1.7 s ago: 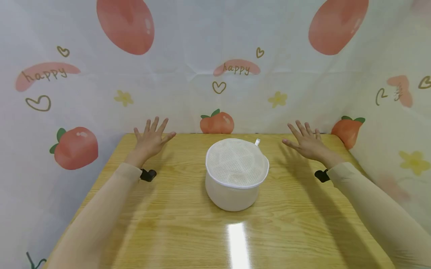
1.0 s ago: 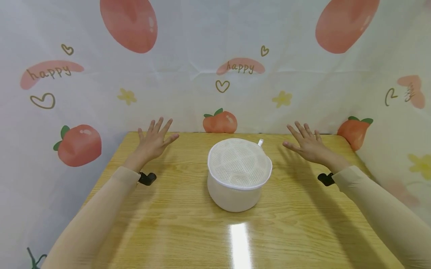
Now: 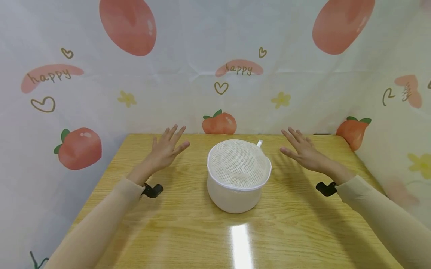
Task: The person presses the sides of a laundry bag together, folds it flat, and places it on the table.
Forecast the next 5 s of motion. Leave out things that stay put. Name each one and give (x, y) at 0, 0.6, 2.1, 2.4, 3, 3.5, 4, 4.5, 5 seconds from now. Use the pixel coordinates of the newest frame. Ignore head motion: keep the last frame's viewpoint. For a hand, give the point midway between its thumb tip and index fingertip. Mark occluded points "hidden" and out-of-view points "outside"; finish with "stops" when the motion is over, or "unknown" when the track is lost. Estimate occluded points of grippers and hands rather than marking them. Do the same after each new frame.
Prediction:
right hand: (281, 140) (279, 143) (278, 148) (277, 149) (275, 152) (264, 157) (256, 164) (255, 163) (251, 169)

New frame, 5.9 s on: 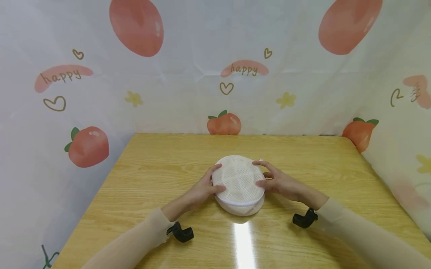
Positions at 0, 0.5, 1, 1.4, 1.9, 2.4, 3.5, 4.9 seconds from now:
left hand: (221, 176) (215, 177) (216, 178) (217, 186) (229, 194) (223, 184) (223, 184) (223, 174)
right hand: (255, 173) (261, 154) (251, 149) (244, 149) (229, 155) (235, 159) (239, 171) (242, 169)

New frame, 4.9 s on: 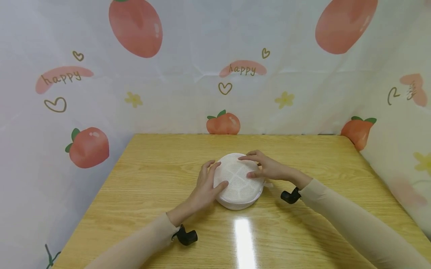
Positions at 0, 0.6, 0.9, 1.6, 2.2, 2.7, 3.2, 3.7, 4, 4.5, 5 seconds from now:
left hand: (222, 173) (222, 167) (227, 171) (232, 174) (231, 180) (231, 183) (231, 183) (231, 183) (234, 179) (247, 202) (246, 205)
right hand: (241, 168) (248, 163) (246, 171) (243, 178) (240, 179) (238, 183) (238, 183) (238, 183) (243, 167) (234, 155) (228, 164)

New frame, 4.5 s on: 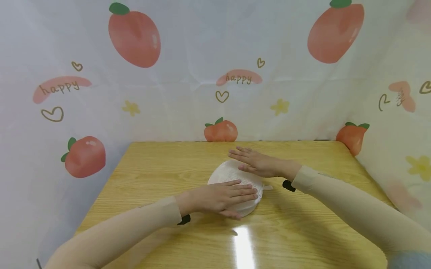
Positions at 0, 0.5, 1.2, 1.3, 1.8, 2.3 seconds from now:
right hand: (232, 161) (226, 170) unknown

